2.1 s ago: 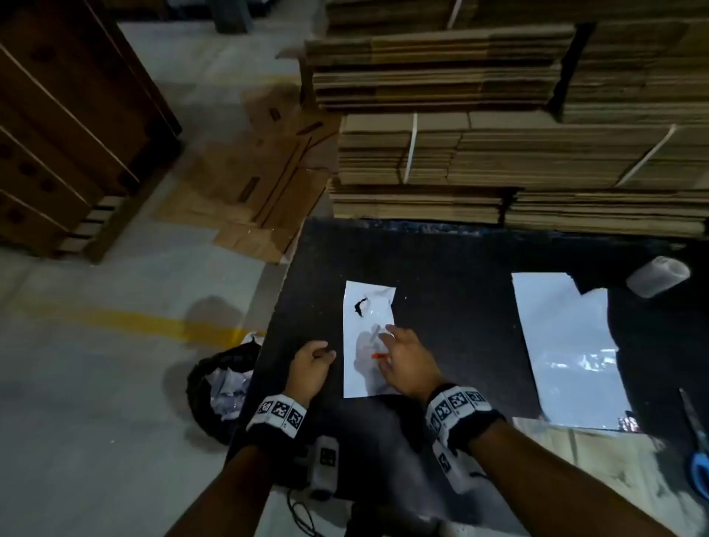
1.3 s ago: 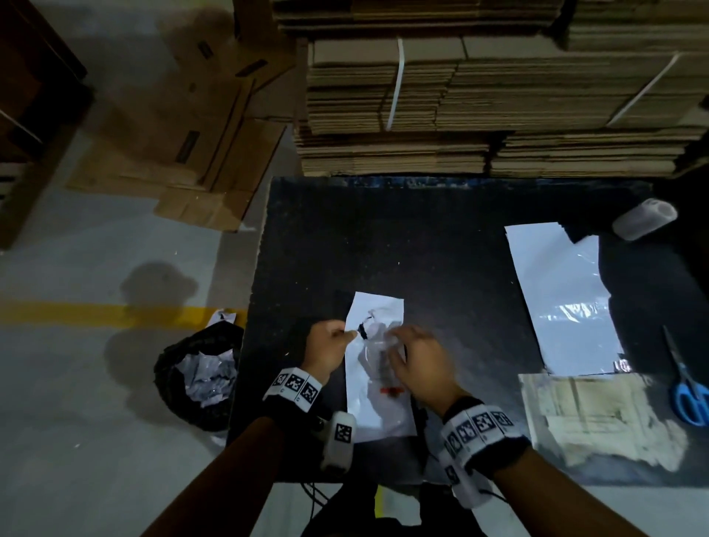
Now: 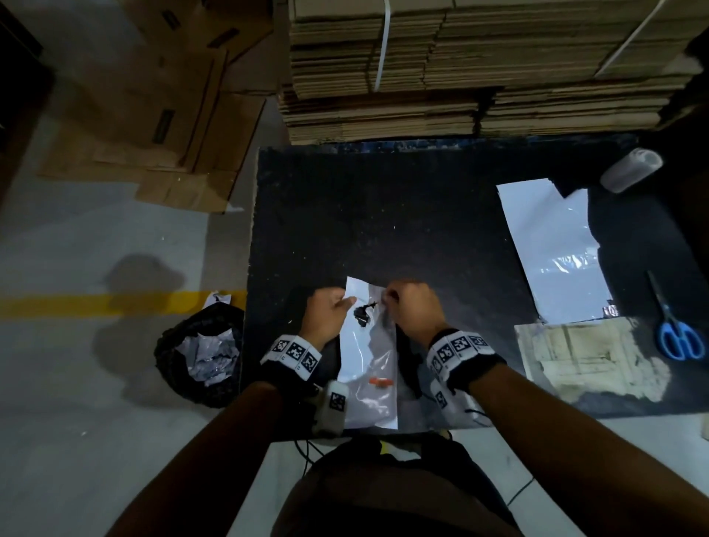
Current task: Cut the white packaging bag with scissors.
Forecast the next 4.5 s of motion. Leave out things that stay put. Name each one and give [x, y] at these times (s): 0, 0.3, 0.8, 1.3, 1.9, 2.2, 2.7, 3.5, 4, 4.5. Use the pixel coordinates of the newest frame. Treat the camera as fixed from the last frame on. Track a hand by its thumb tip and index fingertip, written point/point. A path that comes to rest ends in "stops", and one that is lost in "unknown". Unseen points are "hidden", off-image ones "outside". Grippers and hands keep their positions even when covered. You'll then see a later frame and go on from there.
white packaging bag with orange sticker: [369, 354] [369, 359] [370, 342] [378, 338] [346, 305] [346, 305] [346, 305] [351, 304] [342, 311] [326, 313]
blue-handled scissors: [670, 321] [670, 321] [670, 321] [670, 321] [670, 321] [670, 321] [675, 316] [476, 268] [406, 277] [382, 275]
left hand: [356, 298]/[343, 316] [366, 300]/[342, 308] [371, 287]/[356, 301] [383, 336]/[379, 312] [451, 310]/[463, 294] [576, 322]/[583, 308] [580, 326]/[582, 303] [391, 326]/[395, 299] [389, 338]/[384, 350] [372, 322]/[375, 334]
right hand: [389, 298]/[388, 299] [384, 301]/[379, 303] [396, 296]/[392, 277] [399, 307]/[394, 286] [489, 314]/[501, 283] [617, 331]/[627, 311] [669, 337]/[693, 331] [492, 295]/[485, 281] [395, 307]/[416, 287] [389, 299]/[390, 279]

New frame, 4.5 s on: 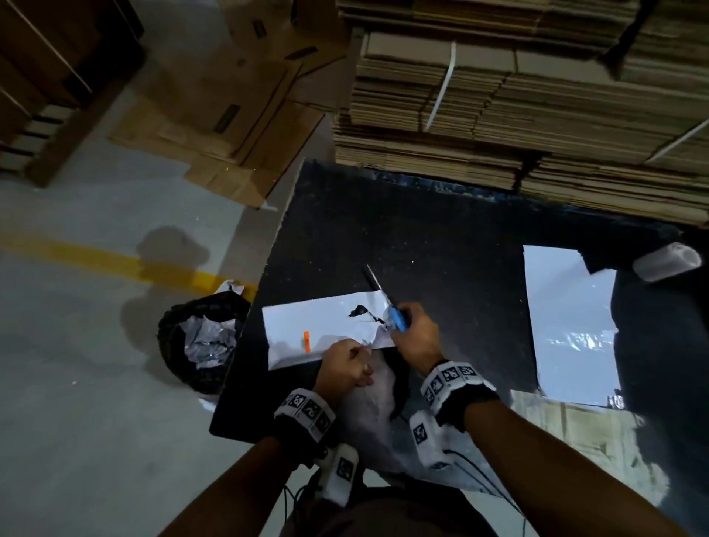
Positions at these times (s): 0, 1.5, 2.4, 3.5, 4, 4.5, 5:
white packaging bag with orange sticker: [327, 328] [328, 309] [332, 302] stops
blue-handled scissors: [389, 304] [391, 300] [406, 368] [399, 296] [408, 378] [396, 352] [396, 351]
left hand: [368, 348]/[368, 361] [366, 323]/[371, 327] [374, 326]/[372, 326] [376, 322]/[378, 324] [373, 314]/[373, 318] [377, 318]/[373, 323] [377, 319]/[375, 325]
right hand: [390, 330]/[396, 311] [380, 321]/[389, 320] [398, 370]/[397, 391] [385, 315]/[397, 324] [407, 380]/[403, 402] [392, 355]/[391, 371] [391, 351]/[391, 368]

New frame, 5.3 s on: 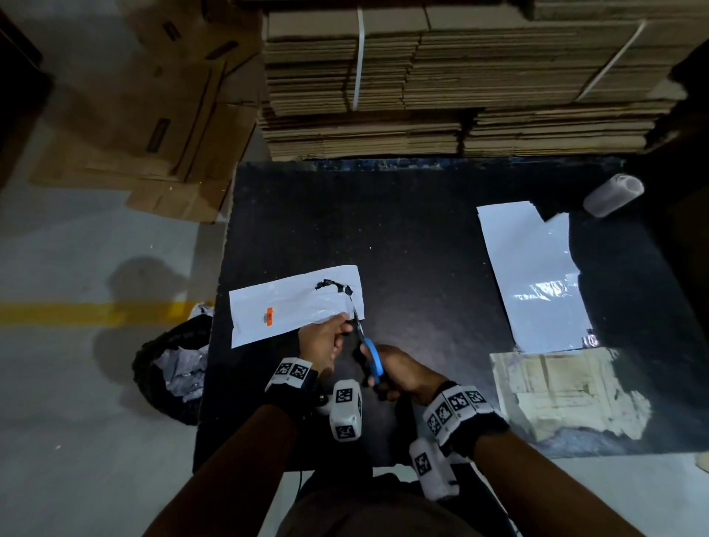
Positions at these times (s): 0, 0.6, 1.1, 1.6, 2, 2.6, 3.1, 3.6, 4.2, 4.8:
white packaging bag with orange sticker: [296, 304] [297, 304] [299, 303] [299, 303] [299, 302] [286, 302] [300, 311] [305, 309] [310, 312] [311, 312]
blue-handled scissors: [366, 341] [363, 341] [361, 333] [360, 330] [360, 325] [415, 330] [359, 285] [357, 285] [388, 358] [377, 335]
left hand: [345, 315]/[343, 322] [347, 317]/[345, 323] [345, 319]/[343, 325] [345, 319]/[343, 326] [344, 319]/[344, 327] [339, 316]/[342, 318] [349, 329]/[358, 325] [350, 312]/[351, 311] [346, 314]/[344, 312] [348, 316]/[346, 318]
right hand: [361, 345]/[364, 360] [358, 346]/[360, 361] [354, 338]/[358, 359] [353, 334]/[354, 353] [351, 326]/[347, 345] [413, 336]/[433, 354] [354, 299]/[352, 313] [357, 299]/[357, 307] [389, 361]/[382, 381] [372, 341]/[373, 355]

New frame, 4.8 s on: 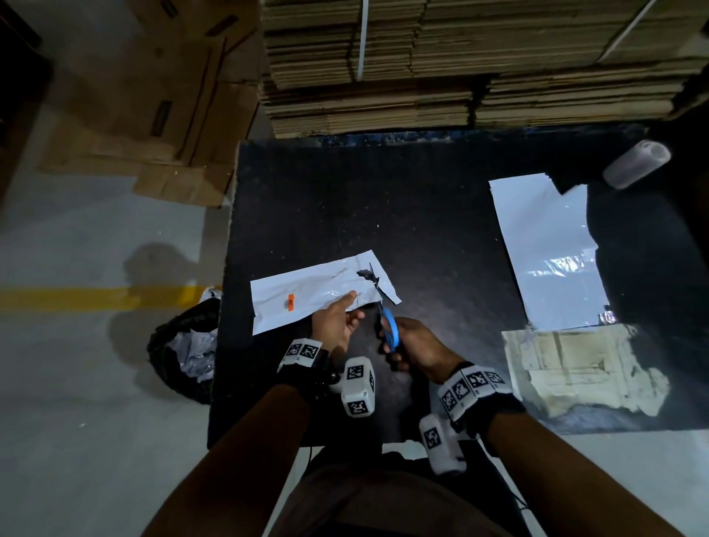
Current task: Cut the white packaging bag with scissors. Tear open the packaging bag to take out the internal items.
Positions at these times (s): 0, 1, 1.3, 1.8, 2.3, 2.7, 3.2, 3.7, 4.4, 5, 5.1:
blue-handled scissors: [385, 313] [383, 298] [382, 294] [380, 286] [384, 278] [460, 282] [667, 303] [676, 298] [663, 308] stops
narrow white strip of packaging: hidden hidden hidden hidden hidden hidden [390, 272] [390, 272] [390, 272] [379, 269] [373, 280]
left hand: [356, 295]/[354, 296] [356, 296]/[354, 297] [356, 296]/[355, 298] [357, 297]/[355, 298] [350, 282]/[364, 297] [418, 293]/[419, 303] [527, 311]/[525, 297] [519, 313]/[520, 300] [333, 307]/[333, 291] [291, 301]/[303, 295] [286, 305]/[298, 297]
right hand: [381, 319]/[382, 334] [377, 300]/[384, 317] [376, 297]/[384, 316] [373, 285]/[382, 302] [380, 280]/[382, 294] [452, 291]/[460, 308] [666, 318]/[671, 331] [673, 317]/[674, 320] [433, 291]/[429, 280] [393, 288]/[389, 285] [368, 310]/[363, 306]

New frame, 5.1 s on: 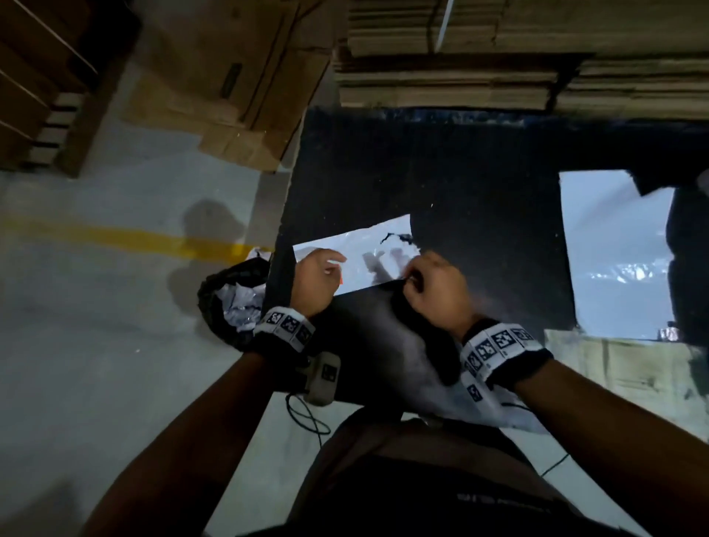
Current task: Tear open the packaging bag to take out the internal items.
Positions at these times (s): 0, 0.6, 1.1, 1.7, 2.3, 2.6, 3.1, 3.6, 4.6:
white packaging bag with orange sticker: [357, 256] [343, 256] [360, 272] [399, 248] [401, 233] [402, 224] [422, 212] [433, 219] [439, 198]
narrow white strip of packaging: [422, 257] [376, 326] stops
left hand: [333, 269]/[345, 263] [323, 256]/[324, 254] [378, 238]/[375, 240] [402, 197]/[404, 205] [399, 178]/[405, 182] [410, 173]/[415, 174] [413, 191]/[415, 200] [432, 202]/[431, 216] [440, 171]/[429, 192]
right hand: [411, 285]/[407, 280] [394, 261]/[393, 250] [392, 250]/[382, 241] [440, 236]/[438, 223] [432, 220]/[424, 224] [438, 197]/[445, 217] [454, 186]/[450, 184] [457, 197]/[441, 193] [473, 177]/[460, 171]

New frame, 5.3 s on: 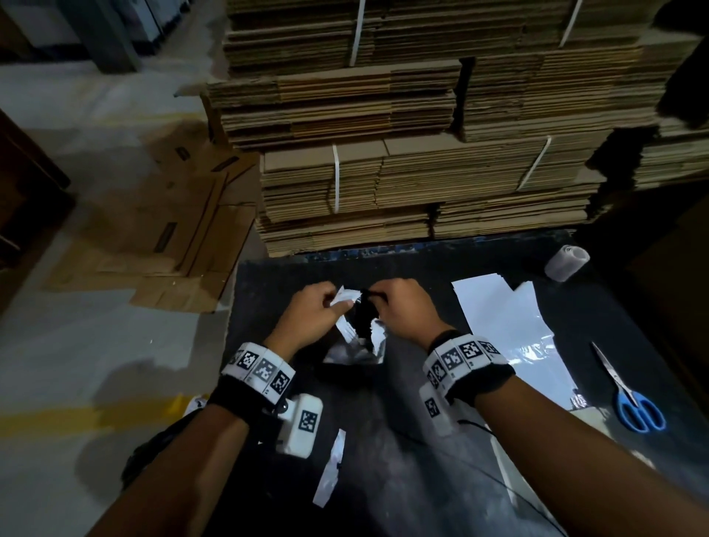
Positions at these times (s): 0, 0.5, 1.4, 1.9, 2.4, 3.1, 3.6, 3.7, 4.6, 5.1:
white packaging bag with orange sticker: [357, 332] [374, 337] [370, 333] [357, 334] [363, 358] [345, 354] [333, 366] [333, 362] [346, 369] [347, 363]
left hand: [350, 300]/[339, 311] [374, 305]/[370, 320] [364, 312]/[374, 314] [350, 297]/[341, 303] [352, 319]/[349, 309] [353, 341]/[349, 317] [327, 346]/[338, 335] [343, 332]/[343, 344] [342, 383]/[335, 368] [322, 383]/[326, 366]
right hand: [374, 297]/[366, 300] [389, 293]/[381, 299] [383, 302]/[373, 301] [364, 325]/[363, 323] [396, 339]/[386, 323] [363, 360]/[362, 347] [364, 354]/[347, 337] [364, 351]/[342, 332] [385, 375]/[373, 374] [381, 360]/[383, 365]

